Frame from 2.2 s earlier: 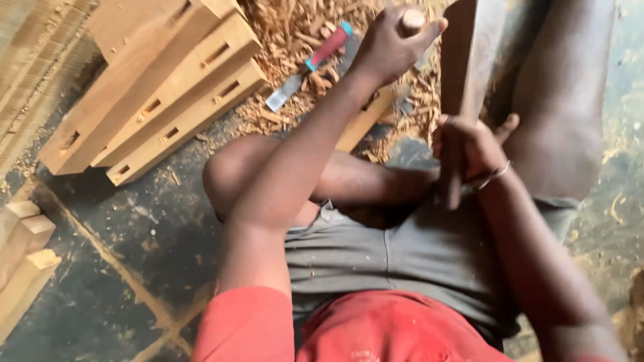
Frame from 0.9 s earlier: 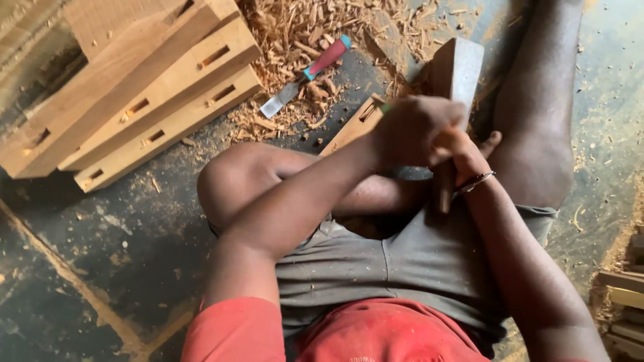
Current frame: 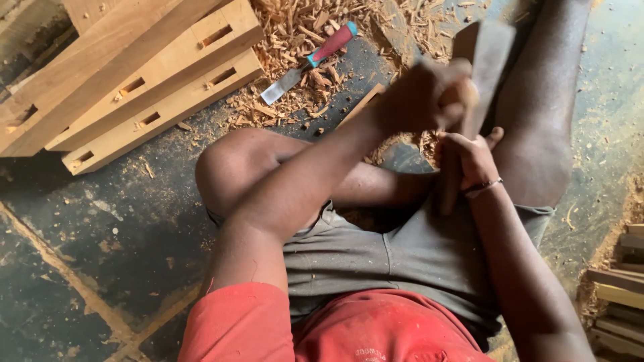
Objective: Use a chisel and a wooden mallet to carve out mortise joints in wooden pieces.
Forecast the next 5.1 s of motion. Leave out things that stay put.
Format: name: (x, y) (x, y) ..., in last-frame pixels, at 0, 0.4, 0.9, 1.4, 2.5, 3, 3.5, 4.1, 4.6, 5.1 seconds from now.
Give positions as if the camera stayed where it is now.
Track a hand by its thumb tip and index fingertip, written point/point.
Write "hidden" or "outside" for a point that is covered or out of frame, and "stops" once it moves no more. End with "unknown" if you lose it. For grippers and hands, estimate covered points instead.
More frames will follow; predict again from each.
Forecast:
wooden mallet: (473, 106) (615, 95) (620, 89) (487, 92) (599, 40) (511, 17) (477, 73) (533, 53) (607, 69) (568, 47)
wooden-handled chisel with green tape: (448, 99) (419, 62) (413, 47) (439, 44) (385, 40) (418, 42) (430, 30) (371, 51) (368, 52) (396, 59)
left hand: (457, 102)/(458, 89) (439, 63)/(442, 54) (431, 49)/(428, 56) (454, 55)/(448, 57) (408, 15)/(401, 20) (443, 50)/(438, 48) (454, 32)/(442, 24) (409, 33)/(389, 45) (393, 21)/(375, 36) (424, 62)/(408, 69)
right hand: (450, 135)/(446, 142) (527, 103)/(537, 89) (604, 75)/(597, 67) (459, 125)/(456, 126) (591, 83)/(581, 67) (515, 62)/(540, 51) (458, 118)/(461, 116) (488, 113)/(482, 106) outside/(609, 29) (485, 32)/(506, 19)

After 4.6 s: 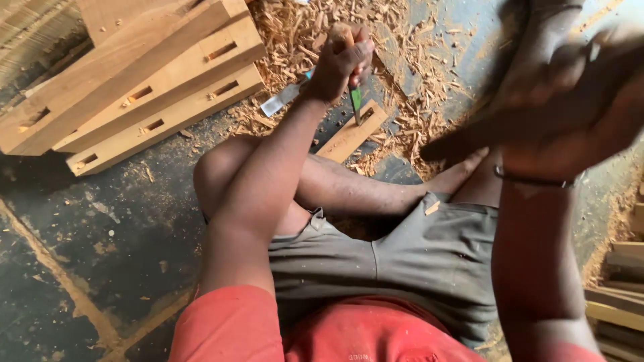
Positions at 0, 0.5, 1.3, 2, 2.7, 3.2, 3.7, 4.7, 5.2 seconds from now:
wooden mallet: (553, 106) (531, 79) (487, 99) (484, 87) (449, 112) (473, 91) (473, 91) (473, 91) (451, 94)
wooden-handled chisel with green tape: (351, 75) (383, 82) (493, 91) (436, 84) (403, 48) (377, 85) (354, 129) stops
wooden workpiece with mortise: (349, 136) (349, 136) (349, 136) (349, 136) (349, 136) (379, 144) (367, 136) (370, 134) (333, 131)
left hand: (372, 48)/(356, 61) (405, 86)/(390, 92) (410, 115)/(400, 113) (396, 95)/(376, 98) (352, 64)/(345, 50) (348, 107)/(339, 68) (339, 153)/(334, 102) (359, 159)/(344, 107) (334, 122)/(333, 87)
right hand: (611, 111)/(558, 67) (456, 62)/(477, 49) (457, 131)/(447, 138) (440, 128)/(437, 126) (427, 135)/(440, 132) (372, 151)/(392, 130) (374, 141)/(376, 137) (413, 108)/(429, 96) (426, 116)/(442, 111)

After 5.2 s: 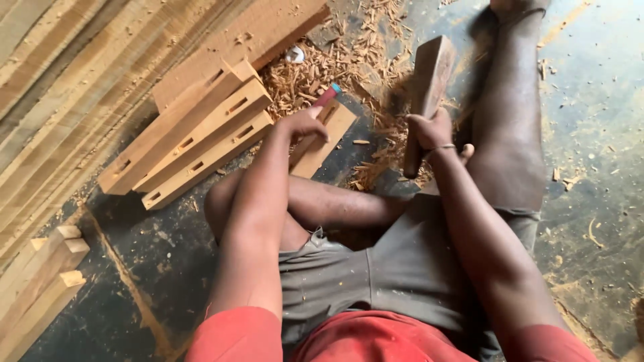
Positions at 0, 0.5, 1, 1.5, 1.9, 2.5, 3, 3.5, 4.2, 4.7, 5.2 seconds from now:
wooden mallet: (427, 96) (371, 117) (377, 118) (375, 109) (373, 128) (376, 121) (369, 111) (391, 92) (443, 102) (425, 104) (416, 104)
wooden workpiece with mortise: (320, 143) (311, 129) (312, 122) (320, 126) (312, 141) (315, 138) (319, 119) (325, 136) (367, 174) (344, 142) (335, 142)
left hand: (330, 138)/(330, 111) (324, 83)/(336, 100) (315, 66)/(334, 85) (322, 72)/(326, 81) (328, 94)/(329, 99) (319, 91)/(327, 95) (310, 80)/(310, 82) (347, 110)/(336, 115) (376, 168)/(362, 131) (351, 171)/(326, 140) (307, 94)/(296, 92)
right hand: (413, 120)/(430, 113) (385, 161)/(403, 140) (386, 157)/(402, 127) (388, 151)/(403, 122) (387, 152)/(399, 122) (386, 151)/(401, 122) (384, 150)/(397, 124) (388, 135)/(406, 121) (423, 120)/(434, 119) (414, 122)/(421, 123) (411, 137)/(418, 131)

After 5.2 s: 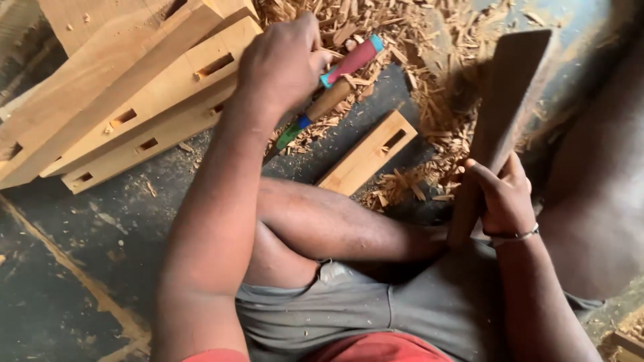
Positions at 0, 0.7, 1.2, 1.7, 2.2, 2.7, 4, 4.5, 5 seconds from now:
wooden mallet: (498, 126) (494, 126) (510, 132) (541, 138) (559, 163) (593, 187) outside outside (515, 141)
wooden-handled chisel with green tape: (310, 116) (363, 82) (460, 192) (453, 181) (448, 174) (447, 150) (453, 151) (444, 129) (439, 120)
left hand: (328, 65)/(310, 55) (367, 95)/(363, 62) (491, 216)/(487, 197) (489, 196)/(470, 182) (483, 190)/(461, 175) (482, 162)/(461, 152) (479, 165)/(471, 155) (464, 141)/(453, 138) (444, 147)/(451, 125)
right hand: (469, 165)/(478, 152) (470, 165)/(484, 152) (488, 162)/(491, 151) (517, 180)/(511, 170) (527, 200)/(530, 178) (539, 233)/(568, 194) outside (611, 248)/outside (524, 187)/(582, 171)

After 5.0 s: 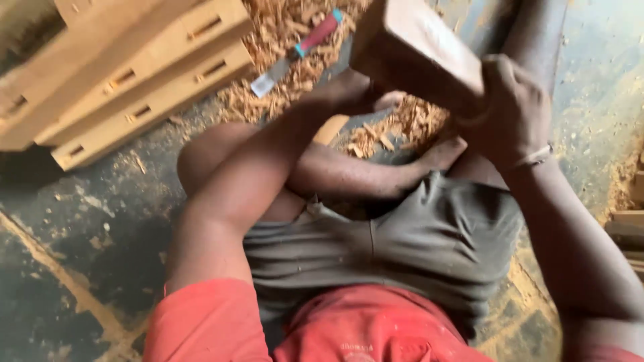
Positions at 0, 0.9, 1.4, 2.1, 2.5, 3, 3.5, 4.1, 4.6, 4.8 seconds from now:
wooden mallet: (443, 70) (544, 127) (475, 90) (552, 131) (524, 134) (530, 129) (428, 110) (502, 57) (426, 85) (426, 72)
wooden-handled chisel with green tape: (392, 68) (386, 44) (399, 58) (414, 76) (410, 76) (385, 48) (388, 57) (392, 68) (338, 64) (322, 63)
left hand: (397, 100)/(399, 80) (416, 52)/(400, 50) (430, 90)/(424, 75) (436, 101)/(413, 84) (437, 96)/(419, 79) (412, 62)/(399, 52) (408, 117)/(426, 96) (407, 75)/(397, 79) (372, 93)/(377, 77) (345, 54)/(346, 60)
right hand: (456, 104)/(486, 78) (496, 158)/(498, 149) (574, 120)/(563, 109) (528, 114)/(535, 111) (473, 149)/(465, 149) (484, 149)/(490, 141) (468, 125)/(489, 108) (461, 109)/(509, 88) (449, 114)/(471, 104) (418, 127)/(447, 106)

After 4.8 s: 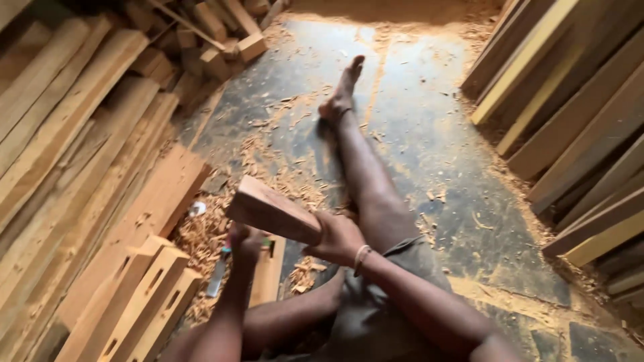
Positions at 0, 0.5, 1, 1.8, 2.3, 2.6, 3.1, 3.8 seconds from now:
wooden mallet: (287, 218) (318, 215) (309, 212) (318, 211) (316, 215) (315, 184) (385, 191) (456, 150)
wooden-handled chisel with green tape: (247, 239) (202, 234) (264, 261) (276, 261) stops
chisel with red and teal handle: (222, 259) (222, 259) (222, 259) (228, 251) (229, 231) (223, 257) (258, 254) (239, 254)
left hand: (259, 225)/(263, 227) (222, 226)/(209, 230) (265, 262)/(262, 257) (257, 255)/(251, 252) (263, 235)/(250, 225) (266, 214)/(245, 202) (306, 225)/(288, 209) (288, 228)/(277, 224)
right hand: (306, 249)/(315, 226) (313, 245)/(313, 224) (328, 247)/(322, 217) (333, 239)/(332, 236) (329, 244)/(331, 241) (349, 230)/(349, 226) (380, 174)/(379, 168) (418, 138)/(420, 125)

